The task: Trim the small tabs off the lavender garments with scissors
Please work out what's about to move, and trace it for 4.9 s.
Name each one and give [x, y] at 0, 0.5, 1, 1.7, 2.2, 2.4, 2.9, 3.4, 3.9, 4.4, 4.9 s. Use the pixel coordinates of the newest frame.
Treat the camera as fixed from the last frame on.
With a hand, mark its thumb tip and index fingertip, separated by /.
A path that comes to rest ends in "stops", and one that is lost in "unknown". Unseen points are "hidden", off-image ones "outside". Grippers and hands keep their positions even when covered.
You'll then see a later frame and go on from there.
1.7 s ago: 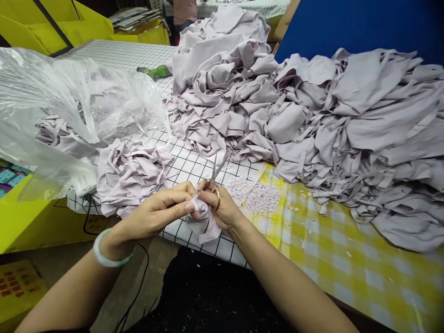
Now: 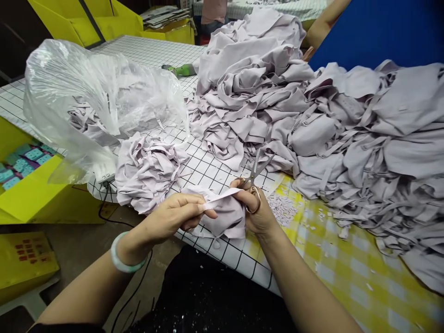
metal scissors: [252, 180] [228, 229] outside [179, 159] [217, 183] [211, 200] [228, 187] [219, 219] [263, 229] [263, 229] [270, 232]
lavender garment: [223, 213] [212, 224] outside hidden hidden hidden hidden hidden hidden hidden hidden
lavender garment: hidden hidden hidden [162, 163] [169, 161] [166, 160] [190, 182] [194, 198] [211, 202] [217, 202] [220, 205]
left hand: [205, 206]/[215, 220] [207, 233]/[220, 208] [385, 137]/[399, 109] [171, 189]/[155, 163] [190, 180]/[194, 182] [192, 167]/[194, 170] [195, 196]/[204, 206] [192, 174]/[199, 186] [249, 209]/[252, 226] [258, 214]/[259, 227] [265, 215]/[267, 229]
right hand: [231, 191]/[232, 190] [217, 239]/[228, 230] outside [175, 167]/[184, 163] [194, 189]/[208, 187] [193, 197]/[205, 195] [207, 196]/[215, 190] [197, 223]/[204, 217] [246, 236]/[266, 246] [246, 235]/[267, 246] [254, 233]/[275, 251]

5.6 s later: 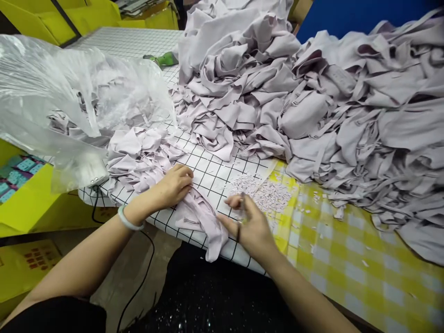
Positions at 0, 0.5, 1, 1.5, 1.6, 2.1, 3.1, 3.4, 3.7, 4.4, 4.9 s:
metal scissors: [242, 211] [214, 175] [225, 208] [236, 214] [237, 214] [251, 214] [342, 113] [400, 90] [185, 147] [210, 255] [178, 178]
lavender garment: [203, 220] [197, 215] [191, 196] [191, 195] [191, 195] [198, 194] [334, 74] hidden hidden hidden hidden
lavender garment: hidden hidden hidden hidden hidden hidden hidden hidden [161, 149] [161, 159] [156, 166]
left hand: [190, 185]/[194, 188] [193, 195]/[198, 212] [208, 190]/[215, 207] [223, 200]/[228, 217] [225, 201]/[231, 216] [242, 201]/[245, 216] [322, 60]/[353, 31] [267, 168]/[279, 157] [174, 187]/[170, 172] [170, 188]/[174, 184] [161, 210]/[177, 211]
right hand: [220, 213]/[231, 206] [196, 187]/[201, 183] [210, 218]/[229, 219] [219, 222]/[244, 229] [220, 222]/[244, 228] [236, 214]/[258, 233] [287, 115]/[305, 101] [208, 140]/[211, 129] [184, 154]/[184, 148] [190, 276]/[208, 266] [177, 192]/[176, 185]

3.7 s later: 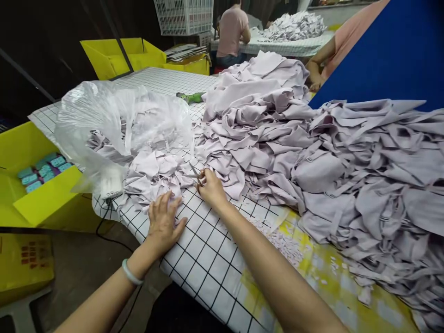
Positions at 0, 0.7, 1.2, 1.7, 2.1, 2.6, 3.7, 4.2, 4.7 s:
metal scissors: [199, 178] [206, 312] [188, 213] [226, 263] [244, 275] [245, 276] [239, 244] [216, 239] [235, 269]
lavender garment: [177, 176] [177, 189] [175, 196] [190, 219] [199, 223] [203, 224] [200, 248] [197, 251] [201, 229]
left hand: [181, 216]/[180, 200] [179, 220]/[183, 216] [168, 248]/[181, 251] [200, 234]/[205, 255] [230, 253]/[230, 273] [236, 257]/[238, 276] [202, 203]/[199, 208] [203, 241]/[208, 257] [226, 252]/[221, 275]
right hand: [197, 184]/[198, 179] outside/[201, 327] [184, 227]/[185, 220] [197, 267]/[206, 262] [222, 284]/[246, 296] [225, 283]/[249, 297] [218, 241]/[229, 230] [190, 241]/[200, 243] [214, 281]/[240, 289]

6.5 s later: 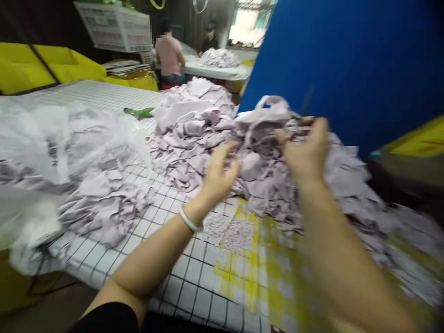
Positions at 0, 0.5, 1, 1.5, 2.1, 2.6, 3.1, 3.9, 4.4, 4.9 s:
metal scissors: [300, 122] [182, 210] [174, 221] [178, 233] [182, 205] [202, 250] [217, 269] [244, 265] [200, 258] [171, 282]
lavender garment: [267, 118] [260, 130] [260, 130] [260, 130] [260, 130] [260, 130] hidden hidden hidden hidden
lavender garment: hidden [157, 221] [156, 224] [155, 227] [160, 235] [141, 250] [157, 253] [176, 255] [164, 268] [150, 272]
left hand: [238, 168]/[239, 151] [169, 258]/[178, 258] [152, 262]/[154, 262] [160, 266]/[158, 273] [144, 276]/[156, 285] [174, 245]/[181, 266] [201, 256]/[207, 276] [226, 250]/[227, 270] [149, 245]/[147, 245] [121, 275]/[128, 268]
right hand: [275, 140]/[292, 130] [168, 216]/[178, 210] [170, 229]/[171, 224] [169, 250]/[168, 239] [165, 220]/[174, 208] [181, 265]/[192, 253] [199, 286]/[224, 290] [231, 266]/[251, 288] [182, 268]/[193, 261] [165, 283]/[165, 280]

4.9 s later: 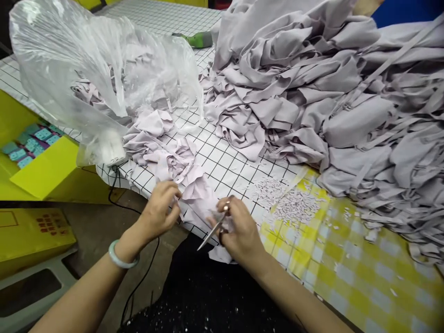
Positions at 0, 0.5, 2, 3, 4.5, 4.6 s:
metal scissors: [222, 219] [225, 204] [267, 219] hidden [236, 186] [311, 224]
lavender garment: [201, 205] [205, 208] [231, 201] outside hidden hidden
lavender garment: hidden hidden hidden hidden [191, 175] [192, 160]
left hand: [175, 200]/[181, 196] [203, 216]/[197, 227] [257, 208]/[262, 219] [375, 96]/[420, 48] [195, 147]/[198, 146] [258, 177]/[260, 165]
right hand: [216, 218]/[217, 216] [209, 212]/[217, 206] [247, 223]/[263, 238] unknown

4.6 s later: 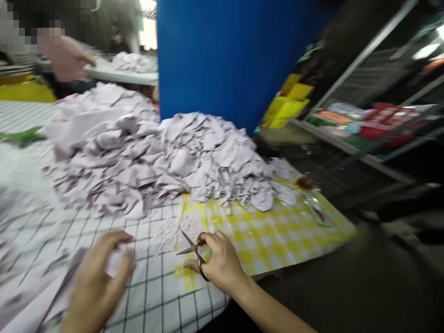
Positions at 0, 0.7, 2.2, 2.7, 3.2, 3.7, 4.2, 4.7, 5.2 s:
metal scissors: [194, 248] [206, 235] [206, 235] [206, 235] [206, 235] [206, 235] [206, 235] [206, 235] hidden
lavender garment: hidden hidden [274, 222] [280, 223] [285, 220] [303, 217] [391, 205] [285, 217] [359, 213]
right hand: [183, 267]/[192, 249] [237, 169]/[240, 161] [302, 250]/[292, 234] [301, 241]/[295, 238] [302, 221]/[307, 217] [323, 225]/[321, 212] [389, 227]/[416, 201] [296, 219]/[294, 213] [379, 240]/[413, 226]

